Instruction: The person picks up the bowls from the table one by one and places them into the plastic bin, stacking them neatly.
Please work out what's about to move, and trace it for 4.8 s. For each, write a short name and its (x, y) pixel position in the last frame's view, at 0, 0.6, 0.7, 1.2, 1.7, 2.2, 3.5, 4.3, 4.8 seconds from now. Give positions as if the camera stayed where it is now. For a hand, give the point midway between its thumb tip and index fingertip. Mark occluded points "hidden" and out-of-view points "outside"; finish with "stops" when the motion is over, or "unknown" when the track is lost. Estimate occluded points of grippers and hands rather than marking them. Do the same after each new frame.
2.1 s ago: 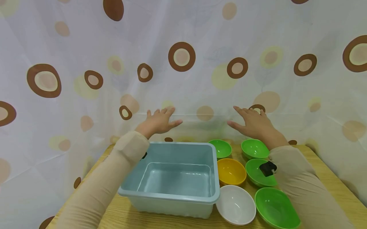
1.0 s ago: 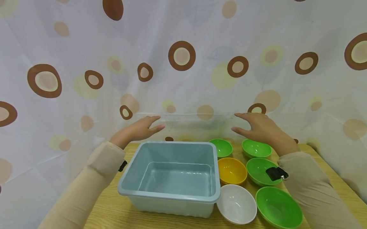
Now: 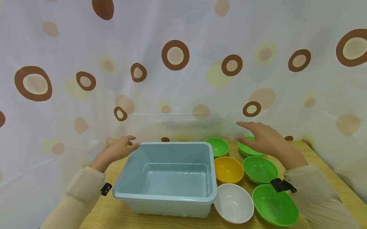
white bowl: (234, 204) (234, 204) (234, 204) (234, 204) (234, 204) (234, 204) (234, 204) (239, 193) (245, 176)
left hand: (144, 141) (139, 152) (138, 154) (140, 155) stops
right hand: (238, 130) (240, 135) (240, 137) (239, 143) (236, 159) (228, 192) (226, 199) (232, 190) (238, 173)

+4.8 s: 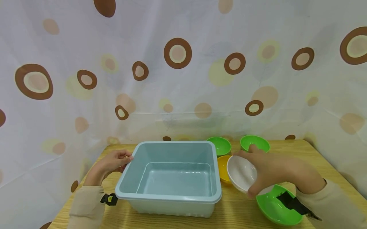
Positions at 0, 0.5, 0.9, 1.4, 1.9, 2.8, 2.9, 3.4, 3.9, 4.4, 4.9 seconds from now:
white bowl: (249, 175) (238, 158) (225, 149) (201, 144) (189, 146) (174, 159) (174, 161) (176, 170) (175, 176) (174, 180) (175, 181)
right hand: (241, 173) (231, 154) (219, 147) (198, 142) (185, 144) (171, 159) (171, 161) (173, 168) (173, 174) stops

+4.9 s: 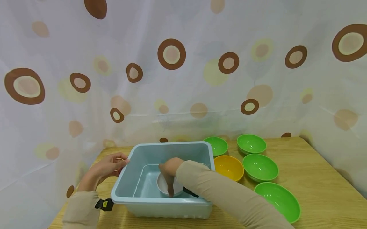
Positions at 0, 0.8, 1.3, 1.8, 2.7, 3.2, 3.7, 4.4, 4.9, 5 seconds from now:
right hand: (169, 178) (166, 177) (164, 172) (165, 167) (178, 150) (204, 133) (222, 130) (221, 151) (221, 165) (221, 166)

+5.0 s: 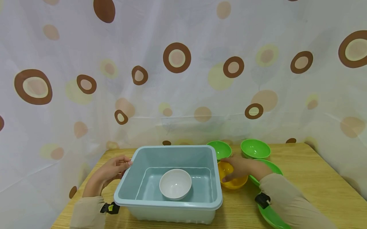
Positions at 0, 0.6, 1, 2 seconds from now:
yellow bowl: (232, 175) (233, 175) (233, 174) (234, 165)
right hand: (224, 170) (226, 172) (226, 172) (232, 162)

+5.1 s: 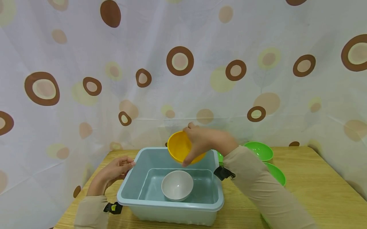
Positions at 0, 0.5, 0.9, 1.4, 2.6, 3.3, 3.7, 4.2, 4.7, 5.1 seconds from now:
yellow bowl: (186, 148) (175, 157) (173, 164) (176, 172) (176, 185) stops
right hand: (187, 147) (176, 156) (171, 162) (173, 171) (174, 181) (174, 181) (174, 177) (172, 163) (185, 150) (202, 138)

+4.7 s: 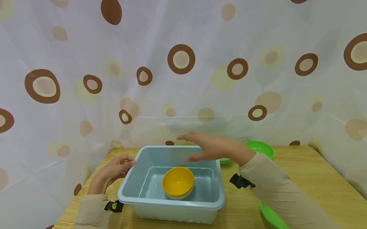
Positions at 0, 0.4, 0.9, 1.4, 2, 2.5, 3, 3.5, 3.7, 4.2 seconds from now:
right hand: (186, 148) (203, 137) (221, 130) (220, 136) (218, 144) (220, 147) (219, 147) (220, 150) (221, 151) (225, 150)

